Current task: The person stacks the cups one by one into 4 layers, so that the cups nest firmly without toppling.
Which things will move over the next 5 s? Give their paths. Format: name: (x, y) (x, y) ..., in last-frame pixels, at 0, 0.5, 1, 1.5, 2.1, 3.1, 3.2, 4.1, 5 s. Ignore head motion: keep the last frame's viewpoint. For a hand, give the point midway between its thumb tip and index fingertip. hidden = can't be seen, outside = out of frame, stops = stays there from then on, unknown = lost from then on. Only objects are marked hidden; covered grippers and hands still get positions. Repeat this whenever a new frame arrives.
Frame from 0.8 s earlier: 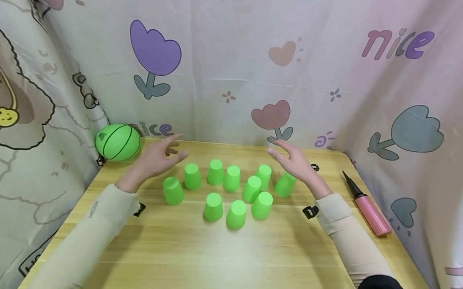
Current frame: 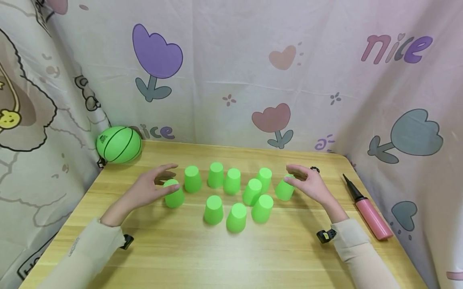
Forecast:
green plastic cup: (174, 193) (174, 193) (172, 192) (174, 163) (195, 141) (210, 143) (212, 144) (212, 149) (212, 149)
left hand: (171, 177) (170, 189) (167, 188) (170, 159) (192, 136) (205, 140) (206, 141) (208, 146) (201, 140)
right hand: (283, 173) (284, 182) stops

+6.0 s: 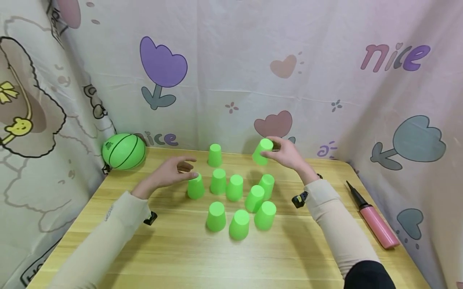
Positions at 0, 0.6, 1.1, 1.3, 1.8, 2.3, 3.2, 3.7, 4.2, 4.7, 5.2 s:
green plastic cup: (263, 152) (242, 146) (234, 148) (233, 150) (232, 154) stops
green plastic cup: (196, 186) (196, 186) (196, 186) (196, 186) (196, 186) (196, 186) (196, 180) (200, 163) (200, 156) stops
left hand: (191, 168) (192, 176) (193, 182) (193, 183) (193, 183) (193, 183) (192, 176) (196, 157) (195, 150) stops
right hand: (259, 146) (236, 141) (226, 145) (226, 146) (226, 151) (225, 153) (252, 148) (267, 165) (268, 175) (266, 180) (263, 183)

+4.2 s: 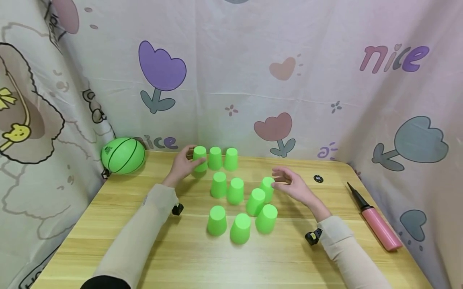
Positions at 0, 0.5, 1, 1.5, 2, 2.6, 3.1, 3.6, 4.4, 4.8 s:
green plastic cup: (267, 189) (267, 189) (267, 189) (267, 187) (266, 179) (257, 171) (250, 164) (247, 162) stops
left hand: (195, 153) (194, 152) (194, 152) (194, 152) (186, 149) (189, 163) (206, 176) (210, 180) (215, 179) (215, 179)
right hand: (269, 178) (267, 183) (264, 185) (264, 186) (264, 175) (254, 165) (248, 158) (244, 157) (245, 155) (247, 154)

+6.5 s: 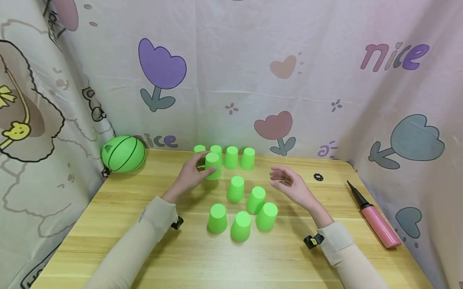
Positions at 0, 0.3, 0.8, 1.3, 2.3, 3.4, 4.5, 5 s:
green plastic cup: (213, 166) (213, 157) (209, 144) (207, 140) stops
green plastic cup: (266, 217) (266, 217) (266, 217) (266, 217) (267, 216) (275, 211) (266, 161) (256, 147)
left hand: (208, 161) (208, 152) (205, 140) (202, 134) (203, 132) (195, 131) (196, 160) (205, 182)
right hand: (268, 176) (270, 184) (270, 196) (267, 207) (263, 218) (271, 213) (262, 161) (252, 148)

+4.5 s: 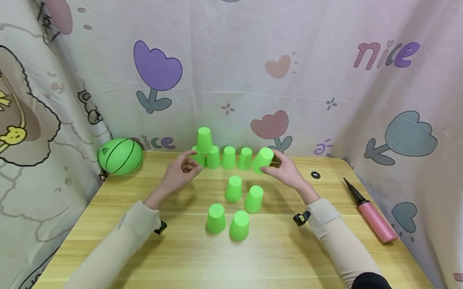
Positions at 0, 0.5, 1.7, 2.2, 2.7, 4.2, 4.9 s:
green plastic cup: (263, 161) (253, 147) (240, 142) stops
green plastic cup: (216, 218) (216, 218) (216, 218) (216, 218) (216, 218) (217, 178) (223, 147)
left hand: (194, 160) (203, 182) (212, 211) (214, 215) (214, 216) (214, 174) (221, 142)
right hand: (259, 161) (249, 147) (236, 142) (235, 141) (234, 141) (252, 152) (257, 168)

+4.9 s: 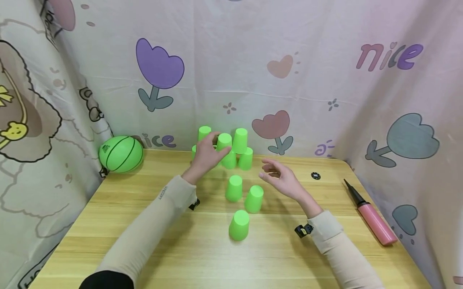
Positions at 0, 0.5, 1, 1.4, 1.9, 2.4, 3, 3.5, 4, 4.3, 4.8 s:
green plastic cup: (254, 199) (254, 199) (254, 199) (254, 199) (254, 198) (254, 199) (255, 193) (258, 175) (254, 144) (249, 132) (242, 122)
left hand: (222, 141) (222, 137) (221, 136) (220, 134) (220, 132) (219, 132) (215, 143) (214, 174) (223, 203) (228, 218) (233, 228)
right hand: (258, 168) (258, 176) (255, 186) (253, 190) (250, 197) (249, 199) (251, 194) (253, 175) (250, 145) (244, 131) (236, 122)

